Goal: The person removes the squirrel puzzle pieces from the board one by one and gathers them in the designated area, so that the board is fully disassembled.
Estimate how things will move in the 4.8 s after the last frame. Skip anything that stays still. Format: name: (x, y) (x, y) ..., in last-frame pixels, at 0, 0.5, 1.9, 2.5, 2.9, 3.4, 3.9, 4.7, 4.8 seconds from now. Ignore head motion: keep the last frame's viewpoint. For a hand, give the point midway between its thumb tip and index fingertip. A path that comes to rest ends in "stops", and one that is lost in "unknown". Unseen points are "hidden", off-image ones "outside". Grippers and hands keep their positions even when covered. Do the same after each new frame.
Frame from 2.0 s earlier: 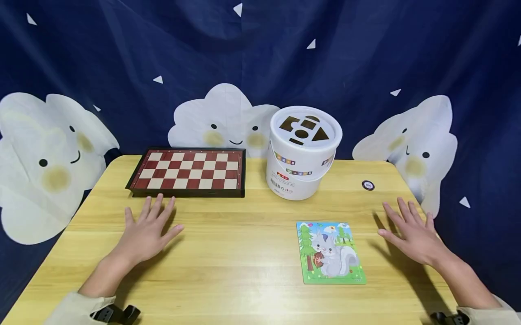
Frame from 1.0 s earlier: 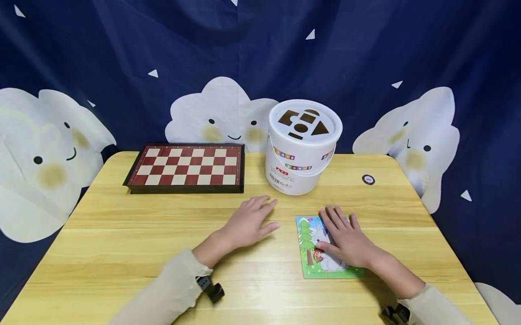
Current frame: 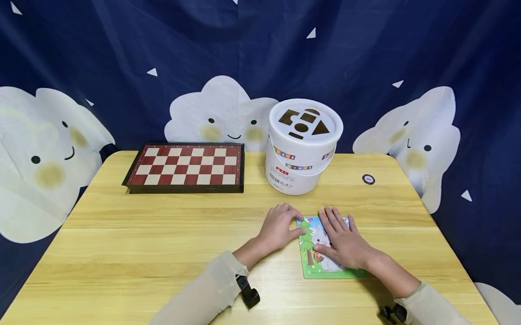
green treetop corner puzzle piece: (307, 226) (307, 226) (286, 217) (218, 209) (186, 211) (173, 213) stops
left hand: (304, 227) (305, 225) (281, 210) (213, 202) (179, 204) (166, 204) (166, 202) (255, 204) (267, 206)

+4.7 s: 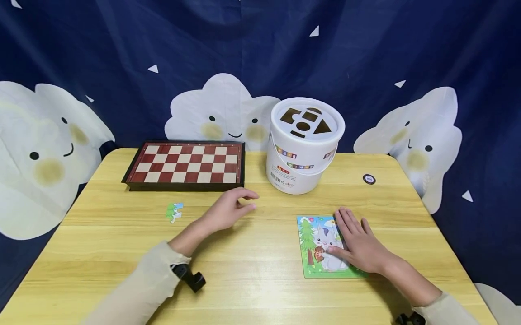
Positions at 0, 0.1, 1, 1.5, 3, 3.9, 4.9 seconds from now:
blue sky puzzle piece: (325, 223) (325, 223) (325, 223) (325, 222) (296, 213) (225, 207) (201, 209)
left hand: (256, 203) (268, 205) (315, 228) (315, 228) (284, 213) (211, 207) (187, 209)

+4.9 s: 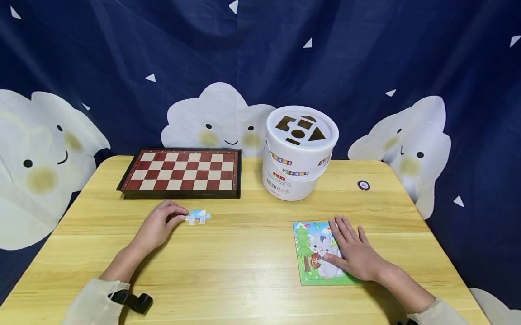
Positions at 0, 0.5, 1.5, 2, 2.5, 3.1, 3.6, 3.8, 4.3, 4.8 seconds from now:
left hand: (183, 216) (203, 214) (309, 226) (330, 236) (331, 241) stops
right hand: (326, 237) (326, 238) (340, 236) (340, 236) unknown

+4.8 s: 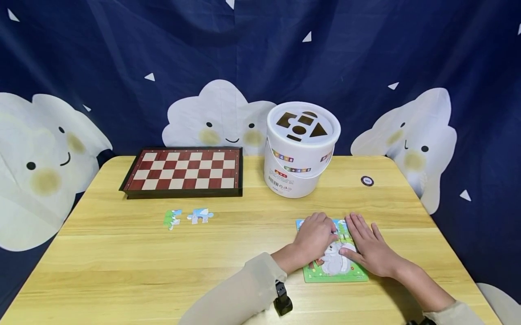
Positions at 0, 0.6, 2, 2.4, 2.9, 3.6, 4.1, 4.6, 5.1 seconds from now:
blue and green corner puzzle piece: (343, 228) (342, 228) (250, 210) (230, 210) stops
left hand: (337, 236) (336, 235) (242, 215) (222, 216) (220, 216) (243, 216) (292, 230) (310, 246) (310, 247)

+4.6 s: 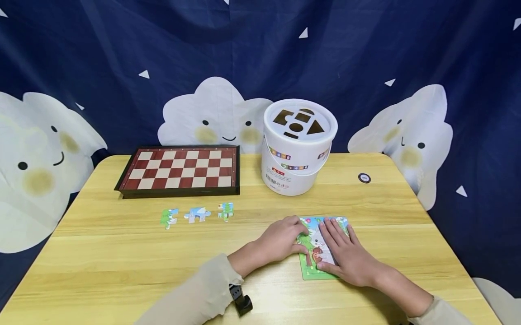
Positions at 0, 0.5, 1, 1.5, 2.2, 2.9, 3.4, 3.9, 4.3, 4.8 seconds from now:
tree and acorn puzzle piece: (311, 244) (311, 243) (310, 243) (311, 244) (312, 244) (311, 245) (303, 236) (263, 233) (221, 233) (185, 237)
left hand: (308, 244) (308, 245) (307, 243) (307, 242) (309, 242) (309, 237) (297, 228) (257, 226) (214, 226) (177, 230)

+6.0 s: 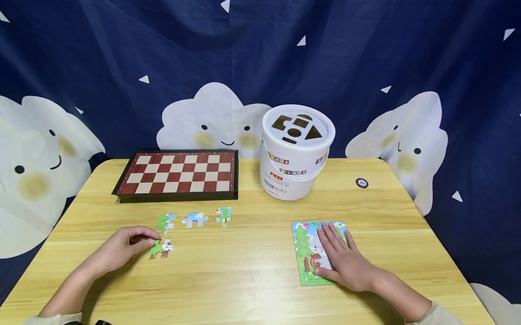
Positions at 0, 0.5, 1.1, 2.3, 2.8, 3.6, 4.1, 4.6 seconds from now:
left hand: (154, 242) (171, 238) (248, 231) (319, 247) (320, 246) (321, 243) stops

